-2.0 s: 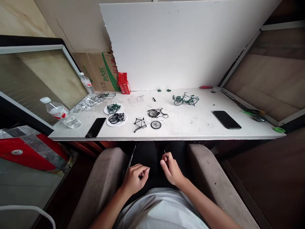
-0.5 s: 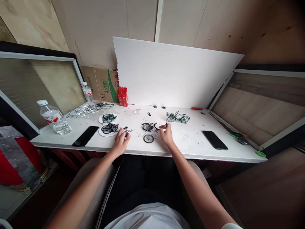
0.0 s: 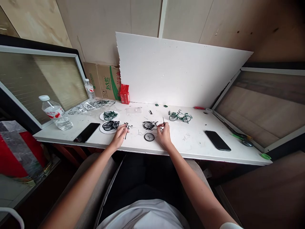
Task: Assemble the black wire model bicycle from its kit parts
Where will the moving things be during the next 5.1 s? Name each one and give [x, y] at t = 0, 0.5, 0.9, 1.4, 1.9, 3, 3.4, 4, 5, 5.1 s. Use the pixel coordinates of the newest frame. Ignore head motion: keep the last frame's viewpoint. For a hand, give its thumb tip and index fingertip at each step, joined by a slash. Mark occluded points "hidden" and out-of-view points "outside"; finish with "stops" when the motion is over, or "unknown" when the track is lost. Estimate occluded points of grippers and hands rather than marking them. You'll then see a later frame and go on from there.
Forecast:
small thin screwdriver: [164, 122] [164, 122] [160, 123] [155, 127] [154, 128] [167, 124] [165, 122] [148, 117] [155, 125] [154, 127]
left hand: [126, 128]/[128, 132] [125, 128]/[126, 129] [121, 127]/[124, 127] [125, 129]/[125, 131] [127, 130]/[127, 131] [123, 128]/[126, 128] [122, 128]/[125, 128] [125, 128]/[126, 130] [126, 128]/[128, 130] [128, 129]/[129, 129]
right hand: [159, 128]/[162, 127] [159, 128]/[162, 127] [157, 131]/[159, 129] [148, 135]/[153, 131] [149, 133]/[155, 133] [163, 130]/[165, 128] [161, 128]/[162, 125] [149, 122]/[149, 121] [145, 131]/[154, 133] [144, 134]/[153, 135]

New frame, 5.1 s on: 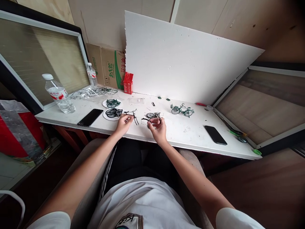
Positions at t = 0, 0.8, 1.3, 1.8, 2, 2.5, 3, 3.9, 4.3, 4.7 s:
black model bicycle frame: [132, 115] [133, 117] [131, 116] [131, 114] [131, 114] [132, 115] [135, 115] [138, 112] stops
small thin screwdriver: [160, 116] [151, 117] [149, 113] [147, 109] [149, 106] [151, 107] [150, 109] [158, 102] [171, 108] [164, 111]
small black curved mudguard: [145, 119] [140, 124] [137, 121] [138, 116] [138, 117] [140, 117] [141, 118] [143, 113] stops
left hand: [133, 116]/[133, 117] [135, 118]/[135, 118] [133, 117]/[133, 116] [136, 116]/[136, 116] [136, 115]/[136, 114] [138, 116]/[138, 115] [139, 116]/[138, 115] stops
right hand: [150, 122]/[158, 124] [141, 126]/[151, 126] [137, 123]/[143, 120] [137, 117]/[148, 115] [137, 112]/[149, 113] [139, 112]/[150, 114] [141, 113]/[150, 116] [157, 103]/[153, 108] [165, 109]/[169, 113] [161, 118]/[165, 117]

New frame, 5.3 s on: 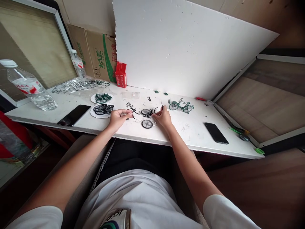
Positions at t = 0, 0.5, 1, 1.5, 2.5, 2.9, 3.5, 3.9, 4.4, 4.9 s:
black model bicycle frame: [131, 110] [132, 112] [134, 112] [137, 115] [139, 116] [146, 108] [134, 115] [132, 114] [131, 118] [133, 120]
small thin screwdriver: [162, 106] [159, 105] [161, 107] hidden hidden hidden [165, 119] stops
small black curved mudguard: [136, 112] [137, 113] [138, 115] [142, 118] hidden hidden hidden hidden hidden hidden
left hand: [134, 113]/[132, 112] [135, 114]/[133, 113] [136, 116]/[134, 114] [139, 119]/[137, 116] [135, 117]/[140, 113] [132, 112]/[136, 110] [138, 117]/[136, 112] [136, 115]/[135, 111] [134, 113]/[134, 112] [136, 115]/[135, 115]
right hand: [153, 115]/[160, 111] [155, 116]/[158, 112] [163, 105]/[162, 112] unknown

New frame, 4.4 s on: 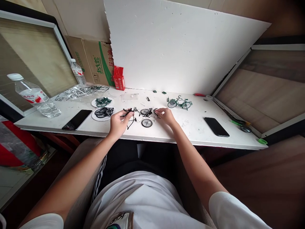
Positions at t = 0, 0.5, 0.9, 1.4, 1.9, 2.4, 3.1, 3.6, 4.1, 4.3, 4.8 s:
black model bicycle frame: [131, 118] [132, 120] [132, 122] [133, 122] stops
left hand: [133, 113]/[133, 112] [135, 115]/[135, 115] [136, 116]/[135, 115] [137, 117]/[136, 116] [138, 119]/[137, 118] [140, 120]/[139, 120] stops
right hand: [156, 111]/[154, 113] [155, 115]/[154, 116] [153, 116]/[152, 117] [154, 116]/[153, 117] [157, 115]/[154, 116] [155, 116]/[154, 117] [156, 117]/[154, 118] [155, 118]/[153, 120] [154, 117]/[154, 119] [152, 115]/[153, 117] [141, 113]/[141, 116]

